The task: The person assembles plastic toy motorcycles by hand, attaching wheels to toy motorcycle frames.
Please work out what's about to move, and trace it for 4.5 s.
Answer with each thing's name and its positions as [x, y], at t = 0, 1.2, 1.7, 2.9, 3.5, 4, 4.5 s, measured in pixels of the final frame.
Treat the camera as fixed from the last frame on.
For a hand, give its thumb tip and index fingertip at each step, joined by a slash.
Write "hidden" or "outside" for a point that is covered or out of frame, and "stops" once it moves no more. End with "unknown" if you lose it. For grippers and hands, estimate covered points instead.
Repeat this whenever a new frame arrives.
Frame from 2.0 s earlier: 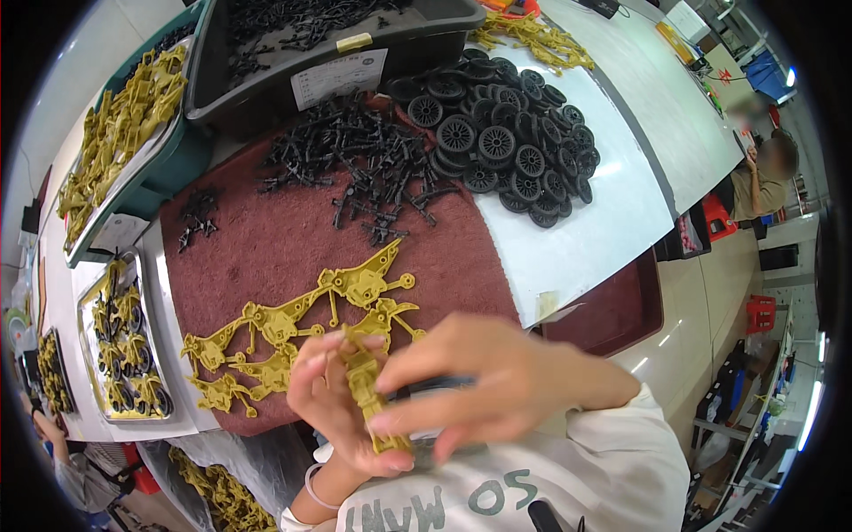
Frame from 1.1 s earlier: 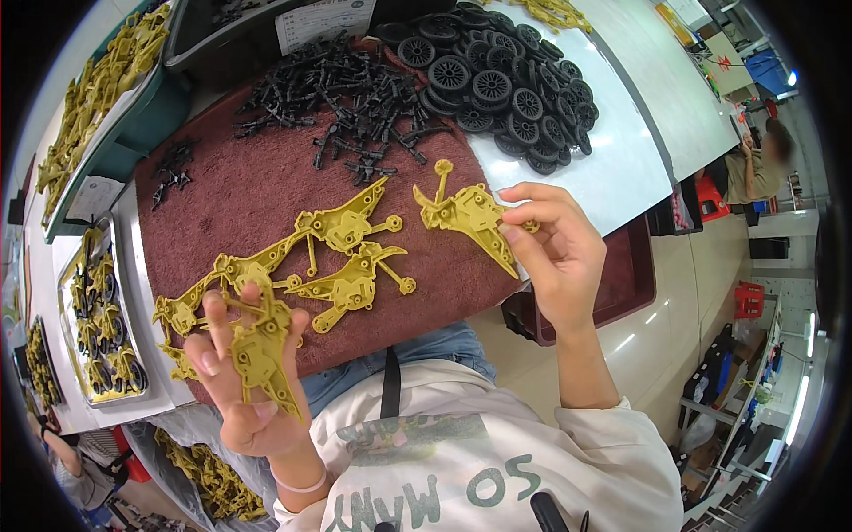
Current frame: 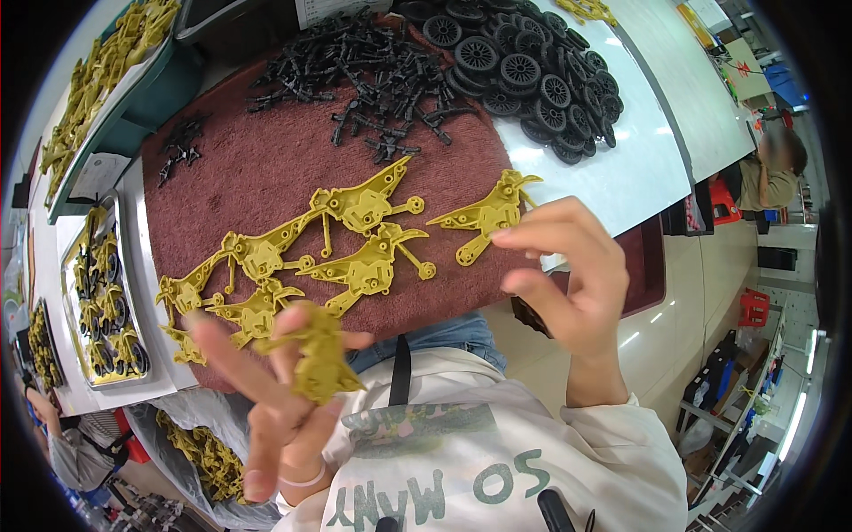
yellow motorcycle frame half: [321, 356] [451, 164] [477, 170] stops
black spoked toy wheel: hidden hidden hidden [576, 227] [549, 231] stops
black spoked toy wheel: hidden hidden [475, 41] [457, 270] [461, 265] stops
black spoked toy wheel: hidden hidden hidden hidden hidden [515, 95] [447, 88]
left hand: [370, 406]/[288, 416] [379, 324]/[383, 273] [452, 94]/[470, 58] [463, 301]/[474, 253] [492, 246]/[505, 197] [514, 106]/[538, 81] [454, 136]/[459, 66]
right hand: [477, 306]/[482, 245] [454, 192]/[444, 158] [529, 65]/[508, 33] [567, 247]/[577, 214] [573, 210]/[577, 168] [588, 146]/[570, 120] [557, 227]/[563, 165]

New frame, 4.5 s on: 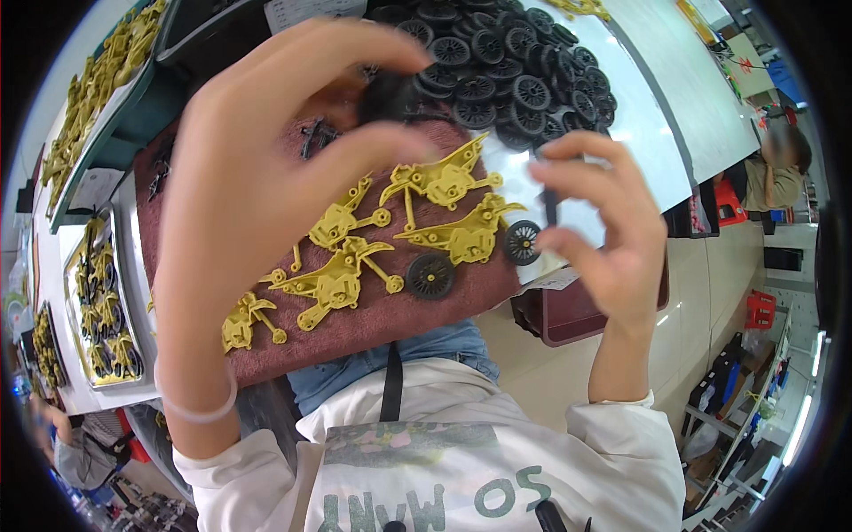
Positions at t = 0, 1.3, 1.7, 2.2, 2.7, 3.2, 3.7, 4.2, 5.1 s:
black spoked toy wheel: [550, 202] [397, 288] [399, 284] [389, 288] stops
black spoked toy wheel: [387, 97] [305, 334] [296, 326] [302, 332] stops
black spoked toy wheel: hidden hidden hidden hidden [613, 78] [520, 174] [260, 360] [260, 358] [289, 341]
black spoked toy wheel: hidden hidden hidden hidden [489, 32] [167, 243] [194, 412] [192, 402] [192, 337]
left hand: [395, 150]/[397, 71] [328, 352]/[300, 316] [334, 352]/[312, 314] [459, 57]/[487, 24] [465, 59]/[493, 28] [189, 252]/[173, 200] [193, 404]/[190, 393] [211, 397]/[181, 381] [208, 337]/[191, 328]
right hand: [526, 240]/[527, 171] [407, 326]/[389, 280] [416, 326]/[395, 276] [518, 73]/[510, 34] [583, 71]/[589, 40] [512, 229]/[516, 136] [306, 374]/[266, 341] [309, 364]/[273, 337] [318, 338]/[293, 303]

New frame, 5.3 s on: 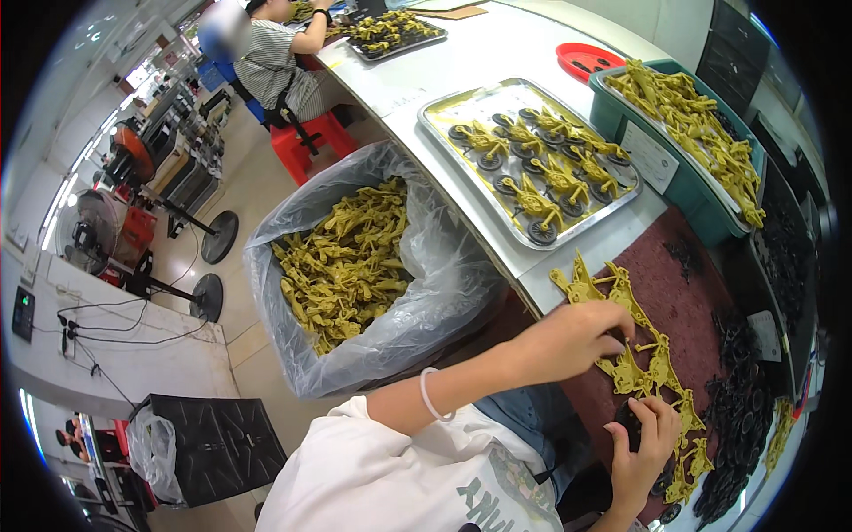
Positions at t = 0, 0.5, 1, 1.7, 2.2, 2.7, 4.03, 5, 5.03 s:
black spoked toy wheel: [615, 334] hidden hidden [603, 365] stops
black spoked toy wheel: hidden hidden hidden hidden hidden hidden [612, 268] [503, 311] [503, 310]
black spoked toy wheel: hidden hidden hidden hidden hidden hidden [751, 469] [674, 410] [669, 406]
left hand: [617, 353]/[623, 336] [614, 366]/[626, 351] [607, 378]/[616, 358] [593, 384]/[616, 349] [588, 388]/[612, 359] [634, 361]/[650, 346] [613, 276]/[634, 257] [513, 318]/[530, 305] [512, 319]/[530, 304]
right hand: [610, 428]/[636, 407] [619, 429]/[643, 410] [620, 423]/[641, 402] [608, 433]/[632, 410] [608, 431]/[633, 406] [722, 457]/[740, 439] [753, 462]/[758, 454] [567, 387]/[573, 365] [567, 387]/[573, 364]

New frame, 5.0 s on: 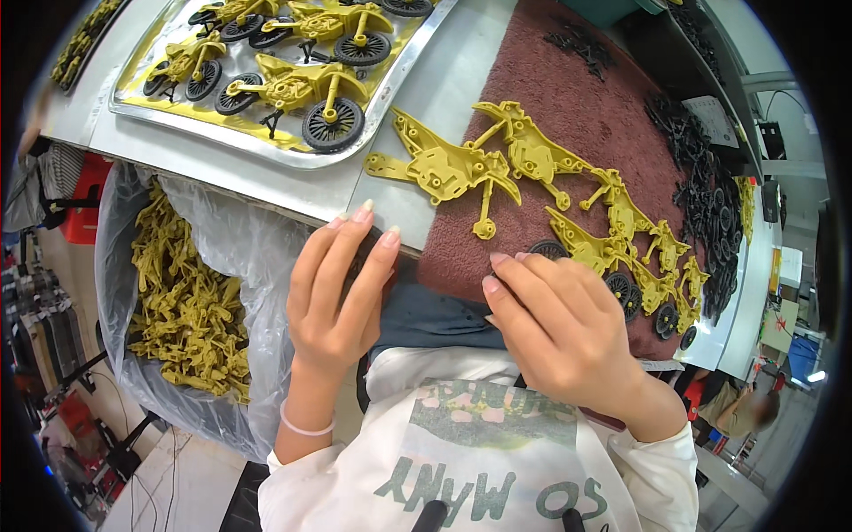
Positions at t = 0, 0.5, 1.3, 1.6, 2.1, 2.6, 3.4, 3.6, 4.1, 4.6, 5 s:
yellow motorcycle frame half: [446, 169] [446, 169] [450, 192] [450, 189] [447, 191] [443, 188] [455, 183] stops
black spoked toy wheel: [359, 259] [327, 247] [390, 215] [376, 193] [384, 201] [397, 187] [409, 192] stops
black spoked toy wheel: [654, 241] [487, 238] [494, 250] [493, 251] [497, 249] [502, 240] stops
small black plastic kickstand: hidden hidden hidden hidden hidden hidden hidden hidden hidden [539, 303] [550, 284]
left hand: [380, 261]/[390, 233] [362, 261]/[330, 221] [396, 249]/[399, 193] [383, 221]/[377, 170] [389, 232]/[390, 183] [378, 210]/[384, 180] [591, 83]/[585, 56] [580, 76]/[575, 51] [586, 136]/[583, 136] [538, 307]/[524, 308] [550, 291]/[531, 311]
right hand: [517, 315]/[508, 285] [491, 270]/[482, 219] [515, 276]/[494, 243] [511, 277]/[490, 242] [507, 279]/[490, 243] [510, 285]/[489, 252] [661, 148]/[664, 134] [661, 150]/[668, 131] [659, 149]/[665, 131] [677, 138]/[682, 134] [725, 141]/[732, 143]

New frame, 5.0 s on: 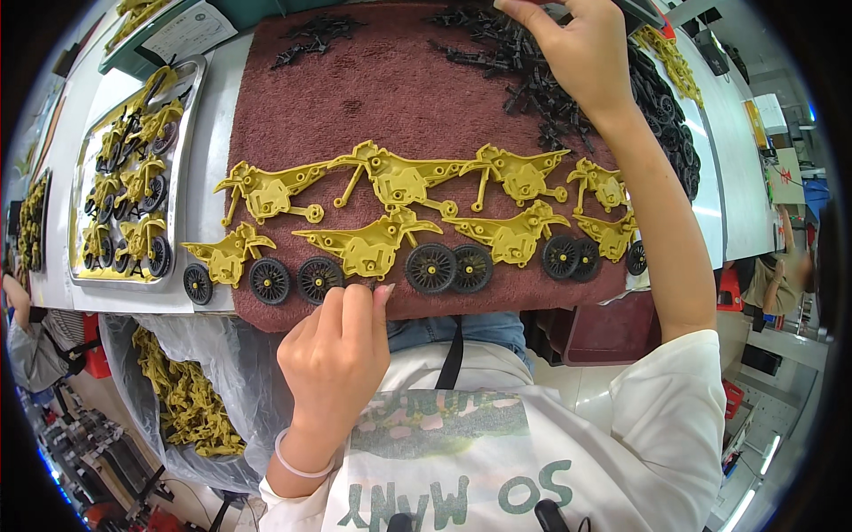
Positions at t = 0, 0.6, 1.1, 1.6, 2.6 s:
small black plastic kickstand: [373, 285] hidden hidden hidden [390, 308]
black plastic toy handlebar: hidden hidden [516, 40] [490, 105] [409, 229]
left hand: [380, 289]/[356, 319] [380, 285]/[367, 310] [380, 286]/[371, 307] [375, 287]/[371, 302] [397, 321]/[368, 328]
right hand: outside [497, 41]/[496, 28] [534, 29]/[538, 24] [501, 112]/[470, 88] [427, 232]/[406, 216]

